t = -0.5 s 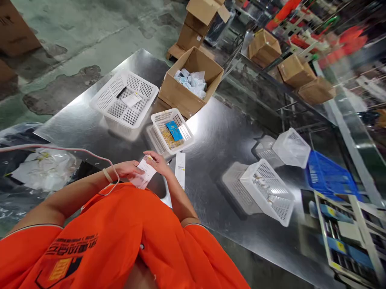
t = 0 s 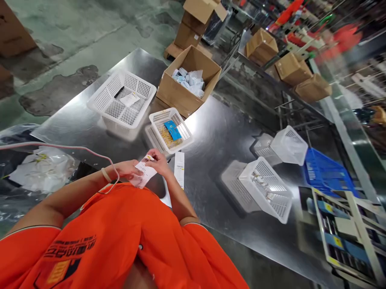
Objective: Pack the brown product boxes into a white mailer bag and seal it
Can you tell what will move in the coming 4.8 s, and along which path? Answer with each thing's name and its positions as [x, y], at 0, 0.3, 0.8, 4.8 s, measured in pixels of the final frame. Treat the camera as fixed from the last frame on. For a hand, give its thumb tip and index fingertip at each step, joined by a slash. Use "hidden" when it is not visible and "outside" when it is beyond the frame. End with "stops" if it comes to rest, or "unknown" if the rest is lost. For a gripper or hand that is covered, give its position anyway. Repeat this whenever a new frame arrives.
stack of white paper slips: [144, 173] [146, 162] [143, 159] [136, 169]
left hand: [144, 177]/[143, 175] [148, 167]/[147, 163] [135, 158]/[143, 154] [135, 170]/[136, 170]
right hand: [142, 162]/[146, 154] [142, 160]/[151, 147] [145, 157]/[146, 159] [159, 164]/[162, 160]

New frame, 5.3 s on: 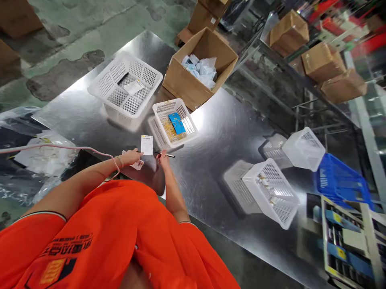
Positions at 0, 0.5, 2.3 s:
left hand: [136, 163]/[143, 158] [138, 163]/[145, 156] [142, 168]/[146, 159]
right hand: [162, 147]/[158, 155] [155, 151]/[154, 157] unknown

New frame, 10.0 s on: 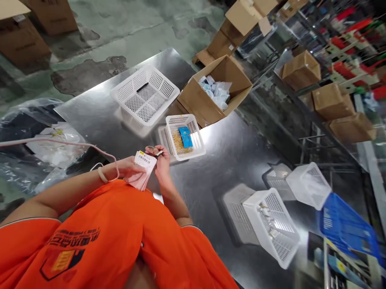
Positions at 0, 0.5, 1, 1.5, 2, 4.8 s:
stack of white paper slips: [141, 172] [143, 172] [144, 173] [141, 167] [135, 163] hidden
black and white pen: [158, 153] [157, 157] [160, 157] [160, 158] [158, 157] [178, 103]
small white basket of rubber bands: [185, 136] [185, 136] [185, 136] [185, 136] [185, 136] [157, 96]
right hand: [154, 147]/[157, 149] [151, 150]/[154, 150] [157, 149]/[159, 151] [153, 154]/[157, 153] [148, 155]/[151, 154] [171, 102]/[176, 102]

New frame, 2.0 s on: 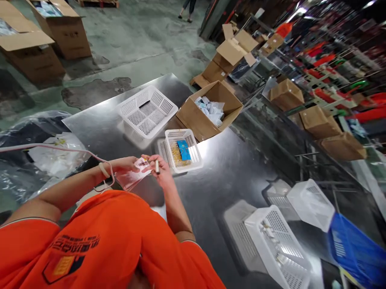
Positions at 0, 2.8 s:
black and white pen: [157, 167] [176, 119]
small white basket of rubber bands: [183, 150] [157, 110]
right hand: [147, 165]/[150, 164] [171, 118]/[175, 117]

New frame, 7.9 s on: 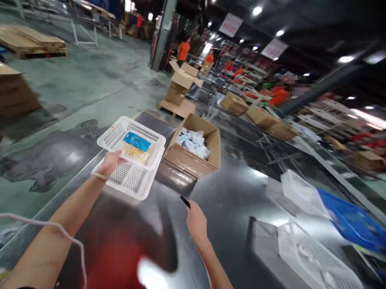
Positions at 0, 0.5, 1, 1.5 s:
black and white pen: [187, 203] outside hidden hidden
small white basket of rubber bands: [133, 144] [164, 179] hidden hidden
right hand: [187, 206]/[184, 203] outside unknown

